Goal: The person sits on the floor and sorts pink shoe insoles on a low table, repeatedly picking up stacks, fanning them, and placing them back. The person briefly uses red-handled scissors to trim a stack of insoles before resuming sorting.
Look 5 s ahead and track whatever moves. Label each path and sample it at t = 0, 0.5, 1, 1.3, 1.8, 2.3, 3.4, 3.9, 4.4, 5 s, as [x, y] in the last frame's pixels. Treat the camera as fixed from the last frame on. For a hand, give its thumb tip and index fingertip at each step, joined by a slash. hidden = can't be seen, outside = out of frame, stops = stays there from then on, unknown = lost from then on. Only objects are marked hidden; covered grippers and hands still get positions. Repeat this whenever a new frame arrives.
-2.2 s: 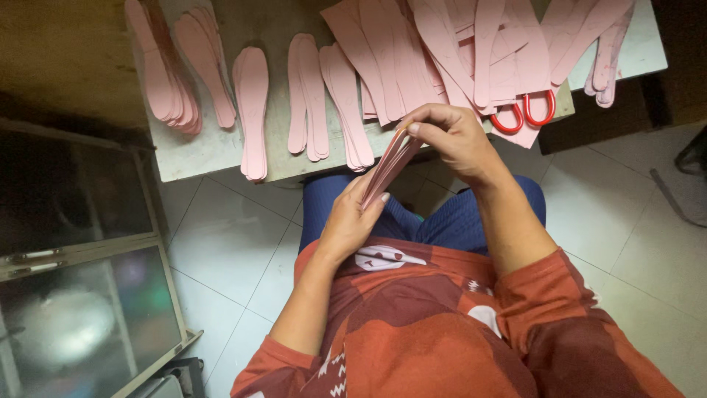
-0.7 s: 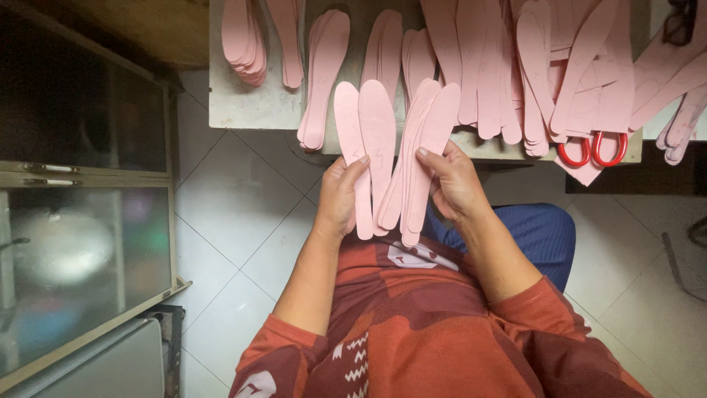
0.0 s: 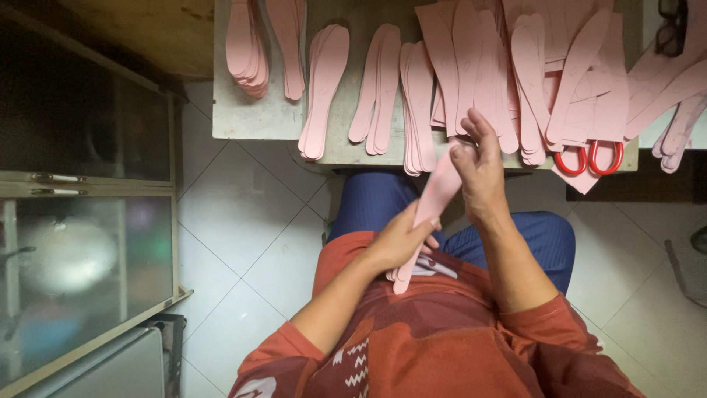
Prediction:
stack of pink insoles: [431, 210] [400, 187] [314, 87] [319, 79] [423, 124] [392, 103] [413, 131] stops
thick stack of pink insoles: [418, 105] [418, 105] [421, 99] [429, 97] [518, 74] [522, 89] [494, 160] [473, 168] [485, 174] [482, 178]
left hand: [437, 220]/[438, 206] [404, 198]/[397, 199] [309, 97]/[298, 76] [313, 89]/[308, 75] [417, 133]/[402, 119] [382, 119]/[369, 105] [453, 194]/[451, 175] [433, 181]/[430, 165] [434, 183]/[439, 172] [436, 189]/[438, 175]
right hand: [456, 148]/[473, 116] [458, 151]/[465, 136] [407, 166]/[404, 150] [435, 162]/[431, 144] [527, 153]/[545, 134] [510, 168]/[531, 151] [473, 162]/[482, 151] [491, 172]/[487, 161] [486, 172]/[476, 163] [482, 174]/[475, 162]

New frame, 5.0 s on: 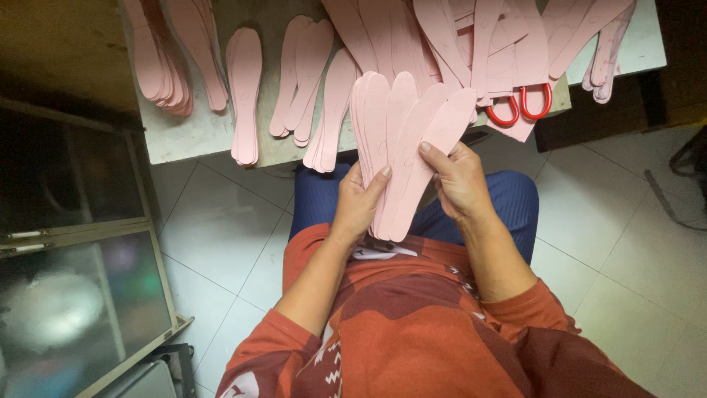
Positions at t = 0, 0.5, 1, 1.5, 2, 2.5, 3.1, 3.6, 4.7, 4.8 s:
thick stack of pink insoles: [403, 149] [404, 153] [397, 157] [417, 159] [411, 149] [396, 156] [395, 160] [403, 164] [380, 158] [381, 159]
left hand: [387, 170]/[388, 156] [379, 171]/[380, 155] [374, 166]/[381, 153] [392, 175]/[393, 171] [383, 165]/[385, 155] [385, 169]/[380, 164] [379, 174]/[375, 166] [401, 184]/[392, 169] [388, 180]/[370, 163] [383, 179]/[365, 159]
right hand: [425, 146]/[418, 136] [437, 144]/[429, 133] [424, 153]/[417, 141] [437, 150]/[432, 137] [440, 148]/[437, 132] [419, 158]/[414, 147] [425, 154]/[420, 144] [430, 159]/[426, 148] [416, 162]/[414, 156] [434, 158]/[429, 151]

